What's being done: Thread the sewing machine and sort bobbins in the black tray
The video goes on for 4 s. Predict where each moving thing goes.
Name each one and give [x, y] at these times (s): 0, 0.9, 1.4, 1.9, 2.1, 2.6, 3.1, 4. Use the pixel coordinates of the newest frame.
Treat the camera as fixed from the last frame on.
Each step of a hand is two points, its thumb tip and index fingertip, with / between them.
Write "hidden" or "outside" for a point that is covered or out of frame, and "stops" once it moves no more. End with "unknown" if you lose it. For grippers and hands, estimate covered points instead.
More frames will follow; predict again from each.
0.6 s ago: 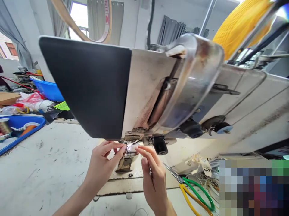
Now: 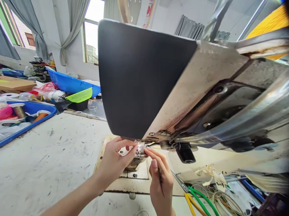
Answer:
black thread snips: [160, 175] [151, 165] outside hidden hidden hidden hidden hidden
chrome bobbin cover: [141, 148] [141, 148] [141, 148] [152, 151] [156, 153] hidden hidden hidden
left hand: [135, 146]/[139, 147] [135, 146]/[139, 145] [140, 177]/[144, 188] [119, 168]/[113, 183] [114, 165]/[115, 171] [125, 153]/[123, 161] [131, 156]/[132, 163] [137, 149]/[138, 154]
right hand: [153, 162]/[145, 151] [143, 150]/[140, 150] [169, 215]/outside unknown

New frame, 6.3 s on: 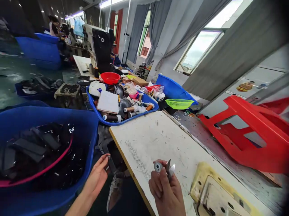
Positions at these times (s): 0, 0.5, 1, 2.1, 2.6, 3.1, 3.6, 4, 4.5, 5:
black thread snips: [170, 171] [99, 179] [87, 189] [113, 165] [108, 175] [100, 179] [93, 173] [101, 176] [98, 159] [139, 176]
metal bobbin case: [109, 156] [79, 179] [79, 186] [80, 186] [81, 186] [81, 185] [81, 185] [82, 187] [80, 185] [92, 188]
gray metal bobbin: [158, 167] hidden hidden [87, 179] [87, 179] [87, 179] hidden hidden hidden hidden
left hand: [110, 156]/[109, 154] [78, 172]/[81, 174] [76, 178]/[80, 180] [77, 178]/[80, 181] [77, 179]/[81, 182] [76, 177]/[81, 181] [76, 176]/[81, 181] [76, 179]/[81, 183] [75, 179]/[79, 182] unknown
right hand: [160, 165]/[154, 164] [95, 177]/[93, 172] [92, 181]/[95, 170] [112, 168]/[109, 162] [104, 172]/[103, 172] [104, 178]/[98, 170] [99, 172]/[93, 165] [105, 176]/[97, 168] [97, 160]/[97, 158] [125, 167]/[129, 164]

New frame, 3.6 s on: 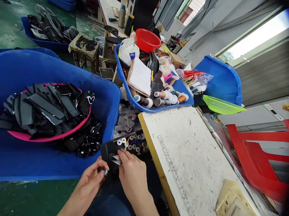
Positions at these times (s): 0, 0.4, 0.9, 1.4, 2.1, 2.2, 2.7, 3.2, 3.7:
black thread snips: [117, 160] [124, 165] [121, 145] [202, 209] outside outside outside outside outside
metal bobbin case: [105, 171] [105, 172] [104, 173] [121, 185] [150, 207] outside [174, 214] outside outside
silver bobbin with dark thread: hidden hidden hidden [174, 185] outside outside [173, 214] outside outside
small clear plastic bag: [116, 160] [114, 160] [118, 161] [124, 162] hidden hidden hidden hidden hidden
right hand: [124, 161]/[116, 151] [129, 166]/[121, 155] [120, 145]/[120, 143] [177, 186]/[170, 173] outside/[161, 212] outside outside outside outside

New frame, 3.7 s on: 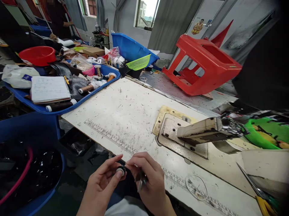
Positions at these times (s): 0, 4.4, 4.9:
black thread snips: [142, 180] hidden [133, 119]
left hand: [125, 168]/[123, 157] outside/[247, 199] unknown

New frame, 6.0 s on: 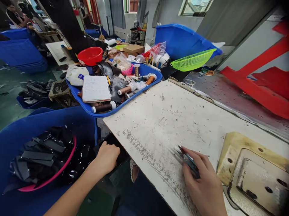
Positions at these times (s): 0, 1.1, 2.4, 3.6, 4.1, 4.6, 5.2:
black thread snips: [190, 163] [193, 176] [119, 173] [115, 161] [114, 160] [113, 155] [114, 155]
black bobbin tray: [114, 150] [109, 149] [109, 159] stops
left hand: [112, 161]/[114, 162] [105, 155]/[94, 143] [92, 177]/[86, 157] [92, 174]/[85, 157] stops
right hand: [186, 161]/[182, 148] [184, 173]/[181, 157] [112, 167]/[112, 170] [117, 158]/[111, 150] [120, 161]/[114, 152] [117, 155]/[115, 156] [114, 154]/[109, 151]

